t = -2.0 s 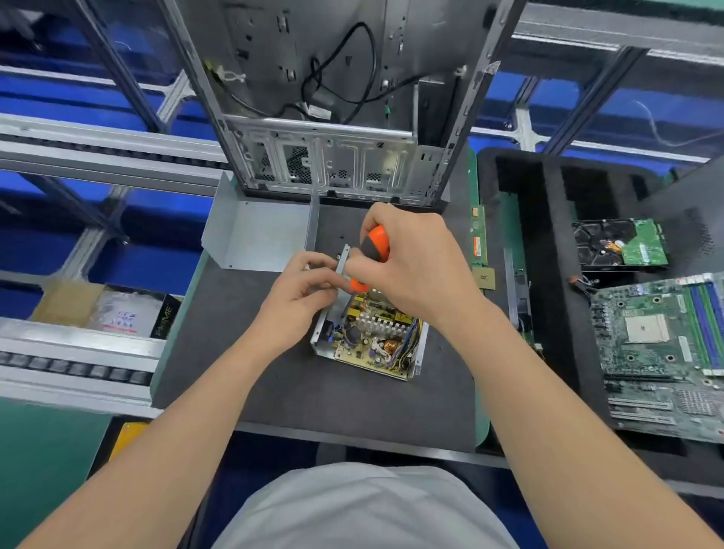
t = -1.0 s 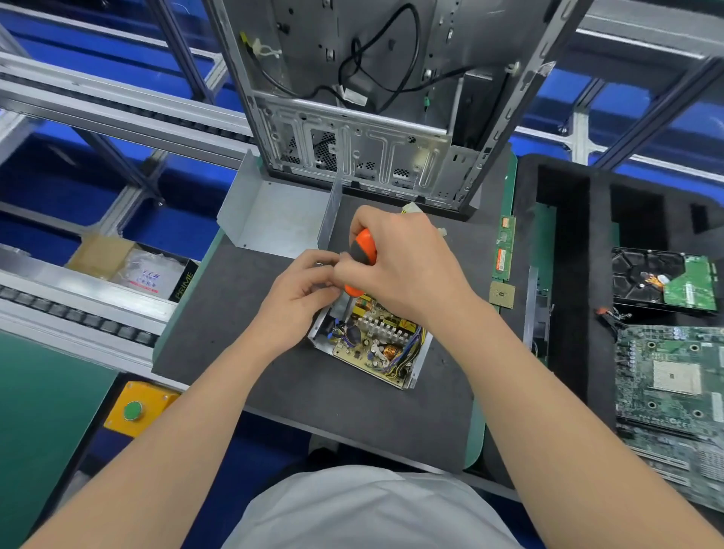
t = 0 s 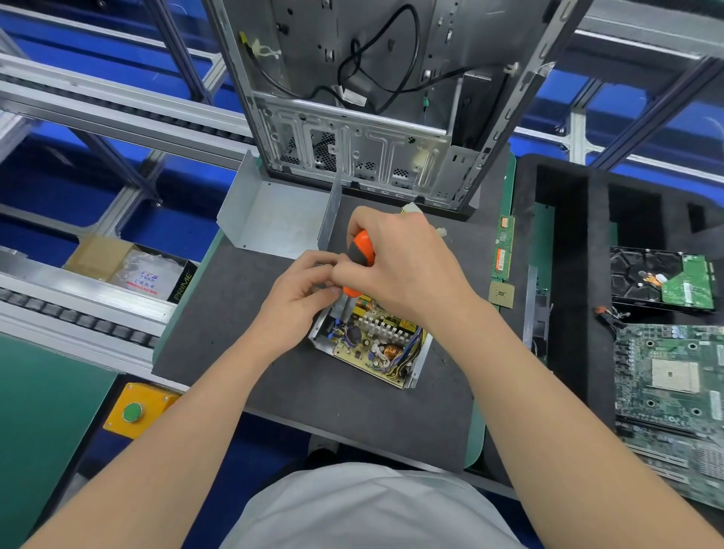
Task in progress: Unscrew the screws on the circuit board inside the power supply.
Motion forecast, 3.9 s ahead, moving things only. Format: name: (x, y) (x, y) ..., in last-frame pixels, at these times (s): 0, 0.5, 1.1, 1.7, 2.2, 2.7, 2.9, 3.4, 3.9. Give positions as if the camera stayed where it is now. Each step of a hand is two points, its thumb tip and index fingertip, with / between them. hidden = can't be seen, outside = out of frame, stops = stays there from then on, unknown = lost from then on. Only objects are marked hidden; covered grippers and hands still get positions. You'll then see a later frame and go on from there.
orange and black screwdriver: (359, 260) (346, 273) (344, 289) hidden hidden (313, 287) (319, 288) (334, 290) (333, 281)
left hand: (336, 287)/(355, 279) (347, 307)/(351, 299) (351, 296)/(350, 281) (339, 304)/(338, 303) (337, 305)/(326, 313) (335, 311)/(322, 314) (333, 308)/(326, 315) (337, 309)/(334, 312) (348, 304)/(348, 301)
right hand: (337, 263)/(355, 247) (345, 291)/(334, 265) (369, 269)/(354, 288) (334, 258)/(340, 254) (306, 254)/(341, 256) (326, 300)/(301, 291) (300, 248)/(349, 257) (342, 299)/(327, 306) (333, 287)/(338, 271)

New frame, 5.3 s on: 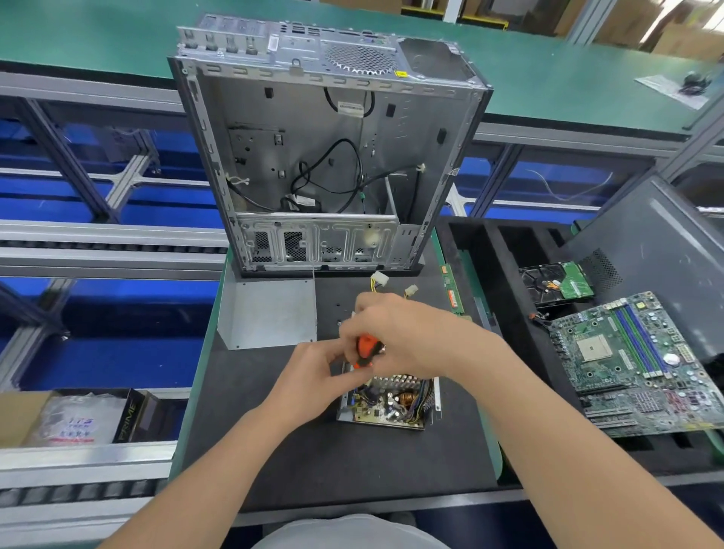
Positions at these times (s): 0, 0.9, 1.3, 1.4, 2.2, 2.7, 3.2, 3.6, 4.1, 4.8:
orange and black screwdriver: (366, 350) (357, 335) (367, 331) (361, 329) (353, 327) (359, 321) (364, 314) (370, 317) stops
left hand: (373, 367)/(373, 368) (364, 365)/(360, 366) (362, 361)/(363, 341) (362, 364)/(363, 344) (370, 363)/(365, 357) (369, 362)/(370, 355) (342, 354)/(355, 334) stops
right hand: (368, 364)/(360, 361) (328, 343)/(359, 322) (367, 353)/(350, 332) (346, 339)/(361, 322) (330, 329)/(368, 322) (333, 333)/(371, 327) (354, 329)/(354, 312) (357, 326)/(359, 309) stops

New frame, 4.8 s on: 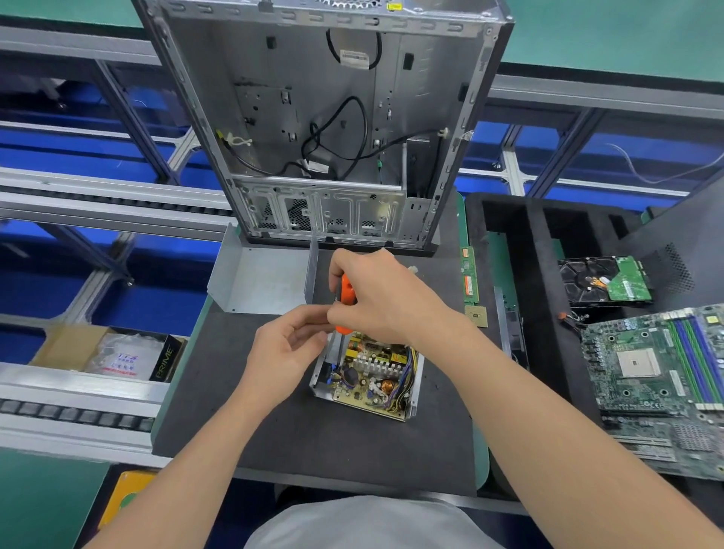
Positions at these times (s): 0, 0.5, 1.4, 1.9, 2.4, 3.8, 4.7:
orange and black screwdriver: (346, 299) (345, 302) hidden hidden hidden (338, 311) (355, 287)
left hand: (320, 335)/(334, 313) (323, 334)/(339, 311) (343, 340)/(337, 329) (341, 342)/(342, 332) (340, 344)/(342, 326) (330, 339)/(338, 313) (336, 343)/(345, 288)
right hand: (329, 305)/(335, 286) (331, 309)/(336, 290) (302, 304)/(331, 295) (298, 318)/(328, 297) (315, 321)/(320, 305) (332, 298)/(331, 300) (339, 293)/(350, 270)

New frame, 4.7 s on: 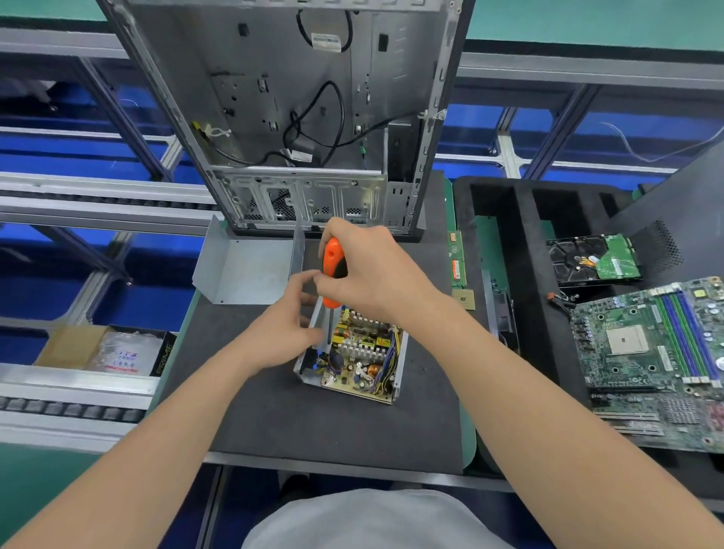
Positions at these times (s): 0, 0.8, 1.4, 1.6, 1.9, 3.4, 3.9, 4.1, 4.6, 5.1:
orange and black screwdriver: (333, 272) (321, 280) (321, 279) (319, 281) (314, 281) (306, 307) (306, 304) (309, 316) (305, 303) (315, 315)
left hand: (320, 329)/(327, 275) (319, 312)/(337, 299) (322, 310)/(340, 302) (321, 311)/(338, 305) (319, 319)/(332, 314) (320, 328)/(292, 346) (324, 321)/(319, 320) (326, 319)/(321, 313) (322, 323)/(323, 309) (327, 319)/(322, 307)
right hand: (316, 278)/(328, 255) (311, 285)/(318, 263) (309, 286)/(314, 264) (308, 293)/(309, 270) (282, 298)/(318, 283) (300, 318)/(294, 312) (314, 314)/(305, 315) (281, 288)/(304, 273) (302, 315)/(294, 301) (302, 284)/(304, 275)

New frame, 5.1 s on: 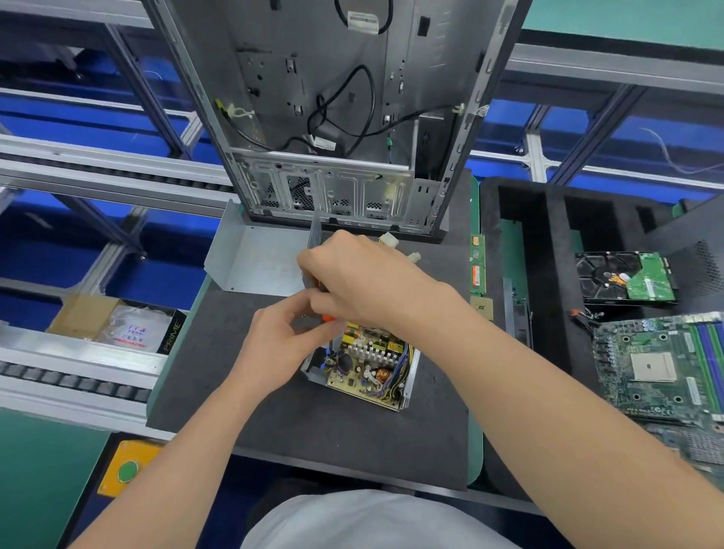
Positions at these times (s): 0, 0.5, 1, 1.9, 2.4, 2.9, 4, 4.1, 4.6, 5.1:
orange and black screwdriver: (328, 316) (334, 319) (331, 319) (315, 296) (320, 304) (324, 313) (316, 301) (318, 315) (318, 295) (326, 289)
left hand: (340, 320)/(335, 307) (334, 331)/(337, 301) (330, 326)/(336, 303) (337, 325)/(334, 316) (330, 332)/(317, 341) (337, 327)/(331, 318) (334, 329)/(334, 319) (339, 327)/(333, 315) (341, 325)/(335, 309) (335, 328)/(334, 302)
right hand: (318, 282)/(320, 273) (322, 285)/(328, 277) (320, 286)/(329, 277) (304, 298)/(320, 280) (296, 307)/(321, 286) (322, 324)/(314, 309) (300, 317)/(322, 287) (283, 301)/(335, 280) (297, 295)/(326, 275) (324, 307)/(319, 292)

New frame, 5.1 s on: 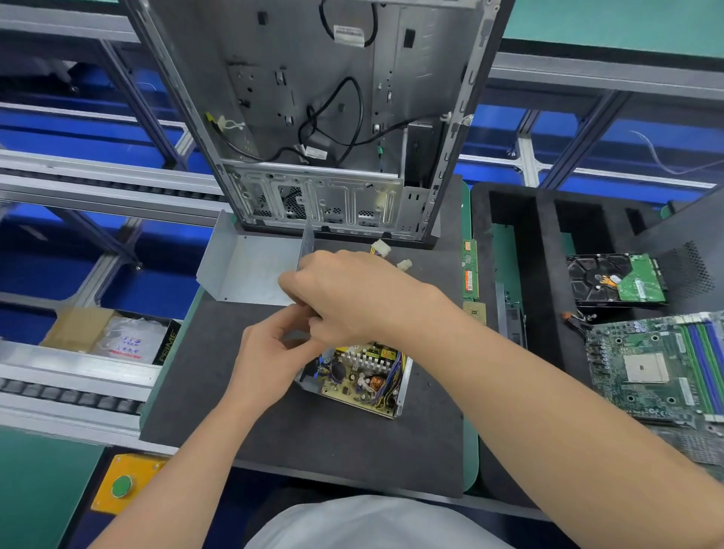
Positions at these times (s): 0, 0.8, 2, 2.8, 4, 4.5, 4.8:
orange and black screwdriver: (316, 302) (330, 295) (294, 344) (340, 404) (393, 381) (365, 448) (365, 448)
left hand: (328, 336)/(325, 310) (319, 335)/(330, 315) (302, 342)/(298, 337) (327, 338)/(341, 339) (294, 328)/(315, 332) (299, 337)/(318, 331) (305, 351)/(319, 332)
right hand: (315, 317)/(310, 302) (334, 272)/(333, 264) (361, 276)/(367, 271) (437, 326)/(458, 344) (420, 361)/(435, 364) (434, 342)/(429, 340) (383, 347)/(404, 325)

